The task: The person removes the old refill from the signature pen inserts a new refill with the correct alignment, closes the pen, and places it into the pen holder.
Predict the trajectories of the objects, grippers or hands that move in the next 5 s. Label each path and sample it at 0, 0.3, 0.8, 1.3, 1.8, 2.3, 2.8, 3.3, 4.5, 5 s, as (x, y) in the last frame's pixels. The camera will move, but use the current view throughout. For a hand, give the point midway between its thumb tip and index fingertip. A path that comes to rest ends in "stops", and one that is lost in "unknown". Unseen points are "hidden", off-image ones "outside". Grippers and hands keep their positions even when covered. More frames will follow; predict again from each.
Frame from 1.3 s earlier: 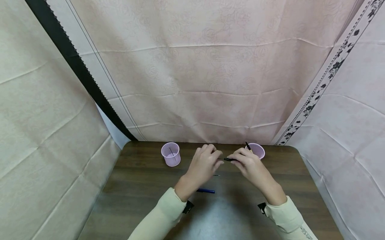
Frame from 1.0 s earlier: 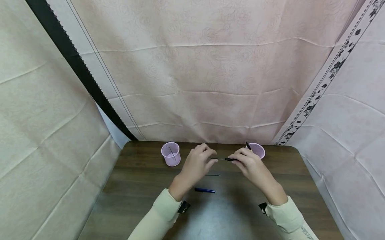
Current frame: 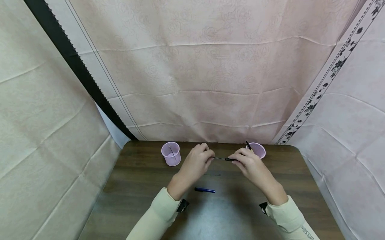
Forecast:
left hand: (212, 158) (215, 159) (217, 159) (217, 158) (214, 164) (213, 172) (210, 180) (209, 187) stops

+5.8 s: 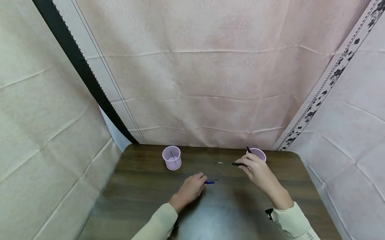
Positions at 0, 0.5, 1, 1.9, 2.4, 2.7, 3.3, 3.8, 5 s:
blue pen barrel: (209, 183) (207, 174) (207, 170) (210, 163) (213, 162) (215, 162) (221, 163) (223, 162) (224, 162)
left hand: (205, 183) (203, 175) (204, 170) (206, 163) (209, 162) (210, 162) (215, 162) stops

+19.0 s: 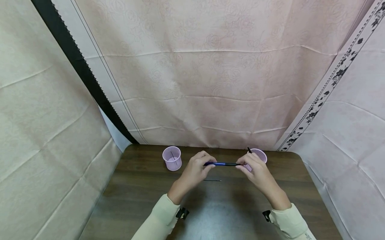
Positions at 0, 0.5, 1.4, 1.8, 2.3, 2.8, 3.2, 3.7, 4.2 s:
black pen grip section: (233, 164) (234, 165) (235, 165) (236, 166) (236, 166) (234, 167) (236, 167) (250, 160) (265, 156)
blue pen barrel: (215, 163) (216, 163) (216, 164) (217, 166) (218, 165) (220, 166) (221, 167) (234, 160) (250, 156)
left hand: (214, 164) (215, 164) (216, 165) (216, 166) (217, 166) (219, 167) (220, 167) (215, 165) (213, 173)
right hand: (235, 166) (236, 166) (235, 166) (235, 168) (233, 167) (229, 167) (232, 167) (248, 160) (262, 157)

